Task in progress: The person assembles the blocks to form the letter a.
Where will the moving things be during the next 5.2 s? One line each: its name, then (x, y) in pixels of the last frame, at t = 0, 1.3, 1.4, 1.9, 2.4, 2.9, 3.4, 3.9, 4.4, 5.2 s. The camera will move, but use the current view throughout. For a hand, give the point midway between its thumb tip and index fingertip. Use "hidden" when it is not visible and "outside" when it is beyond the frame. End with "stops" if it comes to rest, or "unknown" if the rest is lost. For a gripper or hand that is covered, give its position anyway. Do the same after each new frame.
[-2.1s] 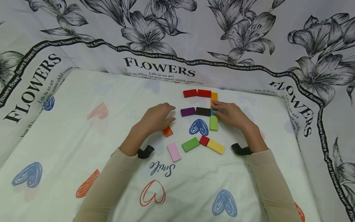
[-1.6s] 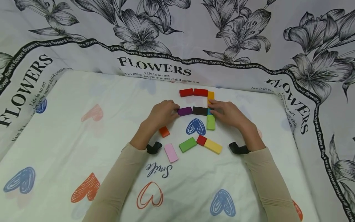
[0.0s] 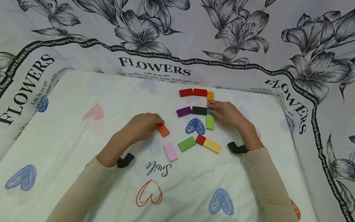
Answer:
dark orange rectangular block: (163, 129) (169, 121) (170, 121) (173, 121) (174, 121) stops
left hand: (155, 126) (162, 128) (163, 128) (166, 130) (169, 130) (171, 131) (169, 132) (173, 127) (170, 129) (164, 130)

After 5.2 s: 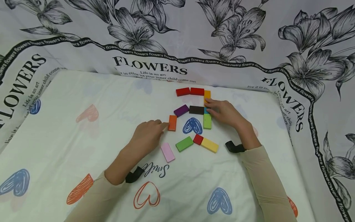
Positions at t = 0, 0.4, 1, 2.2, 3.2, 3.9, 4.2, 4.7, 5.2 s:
pink rectangular block: (168, 152) (168, 153) (165, 150) (180, 141) (182, 137) stops
left hand: (161, 131) (160, 146) (154, 150) (172, 140) (174, 136) (173, 136) (173, 136) (174, 136) (182, 149)

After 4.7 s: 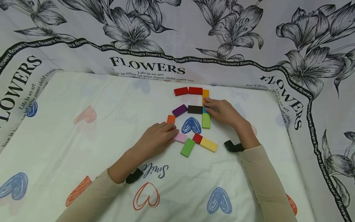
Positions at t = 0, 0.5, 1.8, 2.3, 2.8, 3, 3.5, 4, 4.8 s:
left hand: (173, 137) (181, 150) (175, 136) (177, 127) unknown

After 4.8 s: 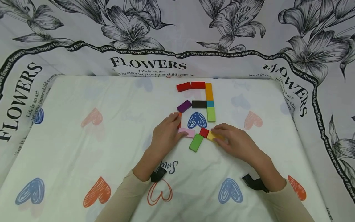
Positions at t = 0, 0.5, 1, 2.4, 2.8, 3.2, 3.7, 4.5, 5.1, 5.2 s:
pale yellow rectangular block: (214, 136) (215, 136) (215, 137) (220, 130) (221, 131) hidden hidden hidden (216, 131) (216, 131)
right hand: (209, 137) (214, 139) (214, 140) (218, 134) (219, 134) (204, 134) (200, 136) (203, 131) stops

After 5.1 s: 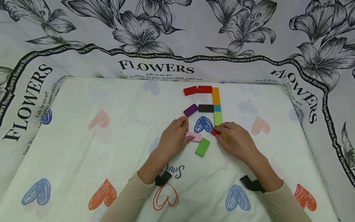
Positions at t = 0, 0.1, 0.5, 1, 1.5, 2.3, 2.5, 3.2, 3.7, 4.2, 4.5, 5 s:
green rectangular block: (202, 147) (202, 147) (202, 147) (202, 147) (202, 147) (201, 149) (202, 150) (209, 146) (208, 142) stops
right hand: (213, 134) (213, 134) (214, 134) (215, 133) (216, 133) (201, 150) (203, 151) (211, 148) (210, 144) (209, 145) (209, 144) (208, 142)

